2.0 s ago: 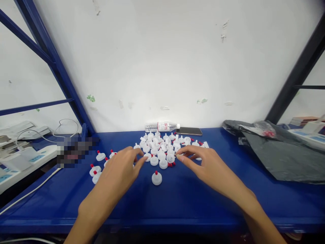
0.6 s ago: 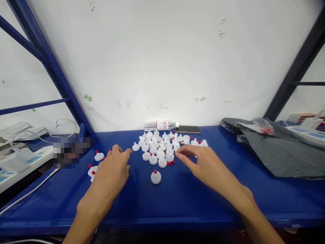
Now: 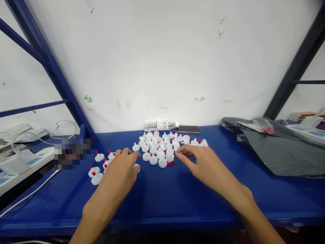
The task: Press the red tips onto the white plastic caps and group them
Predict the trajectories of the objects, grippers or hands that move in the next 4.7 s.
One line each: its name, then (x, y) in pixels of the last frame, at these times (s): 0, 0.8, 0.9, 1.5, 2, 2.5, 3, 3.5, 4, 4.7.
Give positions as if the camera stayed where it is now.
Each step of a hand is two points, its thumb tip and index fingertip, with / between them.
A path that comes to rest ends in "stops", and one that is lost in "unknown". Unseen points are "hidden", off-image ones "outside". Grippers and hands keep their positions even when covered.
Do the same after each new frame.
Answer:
white cap with red tip: (137, 168) (124, 165) stops
white plastic spout cap: hidden (174, 158) (179, 154) (180, 153) (177, 158) (173, 167) (139, 170) (134, 168) (129, 166) (129, 166)
small red tip: hidden hidden hidden hidden (171, 160) hidden hidden hidden (126, 161) (126, 161)
left hand: (136, 163)/(140, 157) (170, 155)/(171, 154) (169, 157)/(170, 154) (167, 166)/(168, 167) (167, 157)/(171, 157) (166, 164)/(170, 167) (136, 165)/(138, 170) (139, 158)/(140, 155) (168, 168)/(175, 156) (163, 166)/(169, 167)
right hand: (180, 154)/(176, 157) (173, 164)/(169, 155) (177, 159)/(174, 152) (177, 157)/(176, 149) (175, 163)/(172, 159) (171, 175)/(168, 166) (176, 157)/(172, 154) (183, 168)/(169, 156) (183, 156)/(174, 156) (187, 149)/(180, 148)

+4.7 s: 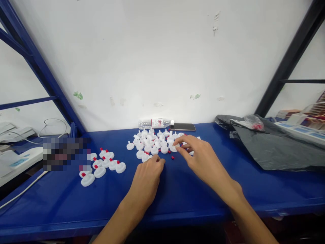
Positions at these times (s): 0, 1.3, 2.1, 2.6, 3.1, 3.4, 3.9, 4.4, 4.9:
white plastic spout cap: (173, 147) (170, 144) (162, 157) (119, 175) (114, 172) stops
white plastic spout cap: (205, 158) (205, 158) (205, 158) (205, 158) (205, 158) (204, 158) (190, 161) (188, 162) (185, 165)
small red tip: hidden (159, 147) (130, 162) (115, 170) (110, 167) stops
left hand: (158, 165)/(163, 165) (161, 146)/(160, 145) (159, 149)/(157, 146) (116, 171)/(119, 173) (107, 167)/(116, 162) (146, 159)/(149, 158) (155, 160)/(155, 154) (161, 163)/(160, 157) (163, 167)/(168, 170)
right hand: (180, 147)/(174, 146) (170, 150)/(169, 141) (164, 160)/(165, 148) (175, 146)/(171, 143) (199, 147)/(199, 146) (201, 158)/(203, 156) (190, 166)/(183, 156) (187, 166)/(181, 157) (185, 170)/(178, 160)

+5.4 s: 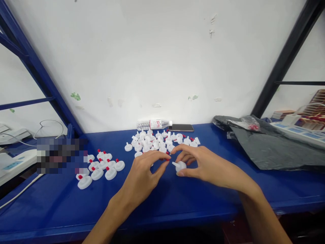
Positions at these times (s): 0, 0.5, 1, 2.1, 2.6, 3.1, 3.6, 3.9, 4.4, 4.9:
white plastic spout cap: (180, 167) (178, 166) (151, 178) hidden hidden (88, 175) stops
white plastic spout cap: hidden hidden hidden (148, 163) (148, 163) (160, 166) (173, 169) (173, 168) (174, 167) (168, 165)
small red tip: hidden hidden hidden hidden hidden hidden hidden (146, 156) (153, 159) (162, 162)
left hand: (167, 162)/(172, 159) (170, 163)/(174, 161) (154, 171)/(156, 173) (98, 168)/(96, 166) (112, 161)/(107, 164) (157, 164)/(158, 164) (142, 156)/(144, 155) (142, 156)/(146, 152) (147, 162)/(150, 164) (161, 165)/(168, 162)
right hand: (179, 173)/(170, 156) (176, 173)/(168, 152) (174, 165)/(169, 145) (178, 156)/(174, 153) (177, 156)/(174, 154) (173, 165)/(169, 151) (173, 172)/(169, 172) (175, 171)/(170, 170) (176, 171)/(170, 170) (172, 173)/(164, 161)

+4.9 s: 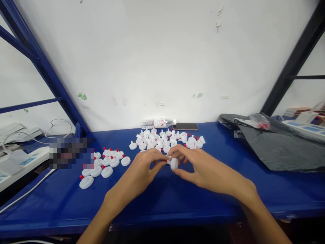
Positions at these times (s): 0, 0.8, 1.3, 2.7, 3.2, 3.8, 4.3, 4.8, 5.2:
white plastic spout cap: (174, 163) (169, 160) (121, 175) stops
white plastic spout cap: (168, 159) (168, 159) (168, 159) (175, 176) (176, 175) (175, 171) (146, 170) (127, 166) (127, 166)
small red tip: (167, 160) (164, 158) hidden (119, 168) stops
left hand: (165, 163)/(173, 160) (163, 157)/(166, 158) (115, 170)/(120, 174) (155, 163)/(158, 165) (173, 171)/(178, 173) (170, 171)/(178, 172) (145, 165)/(150, 168) (124, 161)/(129, 159) (140, 152)/(144, 146)
right hand: (177, 171)/(169, 159) (176, 165)/(167, 144) (176, 170)/(171, 160) (177, 178)/(181, 175) (176, 179)/(179, 176) (176, 175)/(175, 173) (176, 167)/(171, 151) (179, 169)/(172, 158) (179, 168)/(171, 158)

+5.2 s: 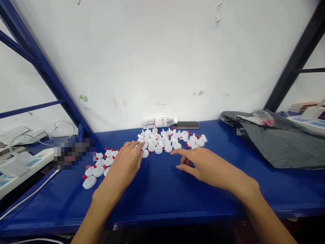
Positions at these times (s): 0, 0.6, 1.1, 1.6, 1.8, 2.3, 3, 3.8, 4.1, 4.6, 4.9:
white plastic spout cap: (145, 153) (174, 164) (177, 158) (177, 160) (177, 161) (176, 161) (118, 180) (108, 169) (107, 169) hidden hidden
white plastic spout cap: (134, 145) (134, 145) (134, 145) (134, 145) (134, 145) (134, 145) (134, 145) (134, 145) (134, 145) (133, 145) (141, 150)
left hand: (140, 152)/(144, 146) (168, 157)/(171, 159) (145, 159)/(153, 152) (155, 161)/(161, 162) (161, 160)/(164, 161) (169, 161)/(171, 162) (115, 174)/(117, 177) (113, 158)/(111, 155) (153, 165)/(155, 160) (135, 154)/(136, 153) (134, 153)/(139, 139)
right hand: (179, 167)/(171, 158) (171, 172)/(167, 159) (175, 164)/(173, 155) (175, 166)/(172, 155) (176, 168)/(171, 155) (175, 168)/(175, 165) (175, 163)/(171, 160) stops

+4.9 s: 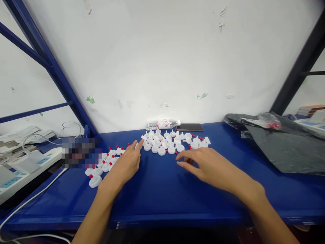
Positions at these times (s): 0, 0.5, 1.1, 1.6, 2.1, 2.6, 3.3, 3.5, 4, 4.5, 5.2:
white plastic spout cap: (146, 151) (164, 163) (181, 164) (183, 163) (183, 163) (183, 163) (179, 167) (179, 168) (150, 159) (139, 162) (137, 162)
white plastic spout cap: hidden hidden hidden hidden hidden hidden (204, 144) (204, 144) (204, 144) (193, 157) (182, 176)
small red tip: hidden hidden hidden hidden (136, 148) (147, 152) (174, 163) hidden hidden hidden (136, 157)
small red tip: hidden hidden hidden hidden hidden hidden hidden hidden (206, 157) (201, 154) (193, 149)
left hand: (138, 154)/(143, 140) (162, 160)/(165, 157) (142, 155)/(144, 152) (146, 152)/(143, 147) (128, 143)/(131, 144) (143, 144)/(140, 142) (174, 163)/(178, 163) (176, 166)/(180, 166) (150, 154)/(153, 154) (136, 158)/(140, 157) (187, 182)/(187, 174)
right hand: (181, 163)/(177, 162) (175, 174)/(172, 155) (179, 168)/(178, 162) (181, 167)/(179, 162) (180, 167)/(179, 162) (180, 167)/(179, 162) (178, 174)/(175, 166) (178, 173)/(175, 167) (199, 141)/(193, 140) (197, 156)/(194, 155) (207, 156)/(207, 160)

